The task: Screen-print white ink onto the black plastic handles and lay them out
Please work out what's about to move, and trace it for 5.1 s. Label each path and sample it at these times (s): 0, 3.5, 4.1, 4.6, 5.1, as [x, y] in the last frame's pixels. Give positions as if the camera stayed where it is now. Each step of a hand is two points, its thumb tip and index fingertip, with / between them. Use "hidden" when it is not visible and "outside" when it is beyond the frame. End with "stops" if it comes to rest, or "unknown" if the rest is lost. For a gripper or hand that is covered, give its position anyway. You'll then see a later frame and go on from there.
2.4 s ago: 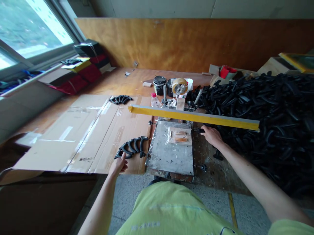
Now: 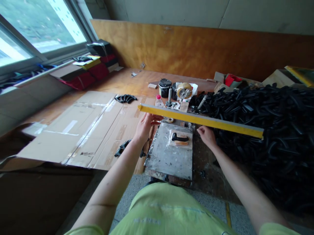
screen-printing frame with yellow edge: [195, 119] [187, 119] stops
clear bottle with red cap: [159, 102] [160, 102] [157, 121] [153, 148] [196, 154]
left hand: [152, 111]/[158, 111] [163, 107]/[159, 105] unknown

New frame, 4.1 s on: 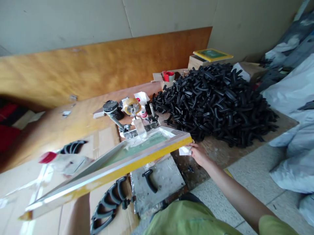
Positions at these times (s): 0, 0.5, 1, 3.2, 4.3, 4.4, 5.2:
clear bottle with red cap: [118, 157] [130, 197] [177, 162] [92, 190] [109, 136] stops
white wiping tissue: [185, 151] [183, 154] [187, 155] [175, 164] [167, 165] [161, 162] [142, 185]
black plastic handle: [150, 180] [150, 180] [150, 180] [150, 180] [150, 180] [150, 180] [142, 191]
right hand: [187, 149]/[185, 145] [185, 153]/[182, 149] [189, 156]/[184, 149] [178, 160]/[177, 155] [165, 162]/[166, 160] [162, 163]/[160, 160] [156, 184]/[141, 188]

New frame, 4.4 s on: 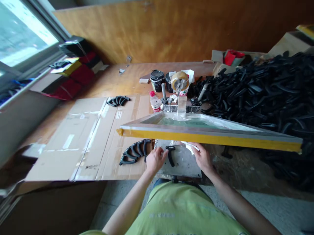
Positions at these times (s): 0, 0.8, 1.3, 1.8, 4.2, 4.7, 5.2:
white wiping tissue: [190, 148] [165, 155] [171, 160] [221, 147] hidden hidden hidden
black plastic handle: [170, 155] [162, 159] [164, 157] [194, 156] hidden hidden hidden
left hand: [166, 150]/[162, 152] [163, 162]/[162, 162] [163, 162]/[162, 162] [193, 162]/[189, 159] [143, 153]/[141, 151] [146, 151]/[138, 151] [140, 151]/[138, 153]
right hand: [191, 148]/[189, 145] [176, 161]/[164, 157] [180, 165]/[170, 163] [225, 145]/[221, 140] [197, 99]/[193, 100] unknown

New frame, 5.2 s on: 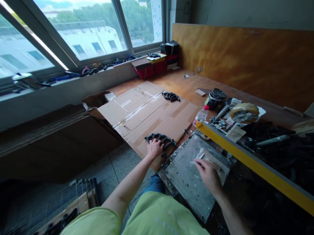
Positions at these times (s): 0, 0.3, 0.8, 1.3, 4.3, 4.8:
row of black plastic handles: [161, 140] [159, 135] [156, 130] [158, 101] [167, 105] [167, 105]
left hand: [164, 145]/[161, 144] [163, 145]/[160, 143] [160, 141]/[158, 140] [162, 110]/[161, 111] unknown
right hand: [189, 159]/[185, 158] [163, 143]/[165, 144] [162, 143]/[162, 142] [162, 114]/[163, 112] [211, 169]/[206, 165] [205, 165]/[205, 155]

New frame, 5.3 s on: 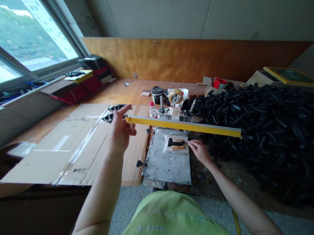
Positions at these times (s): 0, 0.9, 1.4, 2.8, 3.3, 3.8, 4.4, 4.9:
screen-printing frame with yellow edge: [182, 126] [172, 157] [172, 158] [177, 125] [177, 125] [171, 155] stops
black plastic handle: [176, 143] hidden hidden [137, 156] [131, 160] stops
black plastic handle: hidden hidden hidden [207, 141] [176, 143] hidden hidden hidden
small ink-covered squeegee: hidden [175, 131] [172, 142] hidden hidden [182, 129] [174, 145] [171, 135]
left hand: [120, 113]/[135, 110] [151, 154]/[150, 149] [151, 154]/[151, 149] [144, 154]/[143, 163] [139, 130]/[143, 130] [147, 147]/[150, 144] [151, 153]/[150, 147] [151, 152]/[150, 146]
right hand: [190, 144]/[187, 143] [177, 130]/[176, 129] [175, 143]/[173, 144] [207, 146]/[203, 144] [178, 146]/[175, 144] [192, 132]/[191, 129] [176, 145]/[174, 146] [171, 137]/[169, 134]

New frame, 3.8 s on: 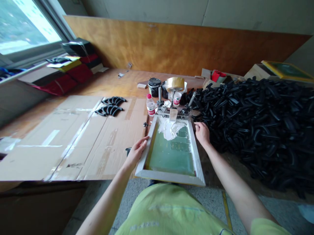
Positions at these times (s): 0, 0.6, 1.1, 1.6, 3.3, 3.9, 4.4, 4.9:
screen-printing frame with yellow edge: [171, 149] [169, 148] [170, 149] [184, 117] hidden [170, 149] [170, 150] [185, 118]
small ink-covered squeegee: [181, 122] [172, 138] [169, 128] hidden [181, 122] [173, 135] [171, 121] hidden
left hand: [146, 141]/[148, 138] [150, 147]/[148, 141] [150, 146]/[148, 140] [139, 111]/[148, 112] unknown
right hand: [191, 126]/[190, 122] [175, 138]/[172, 140] [170, 131]/[168, 127] [186, 130]/[185, 126] [189, 124]/[188, 117] [174, 136]/[173, 138] [171, 123]/[168, 115] [180, 136]/[179, 132]

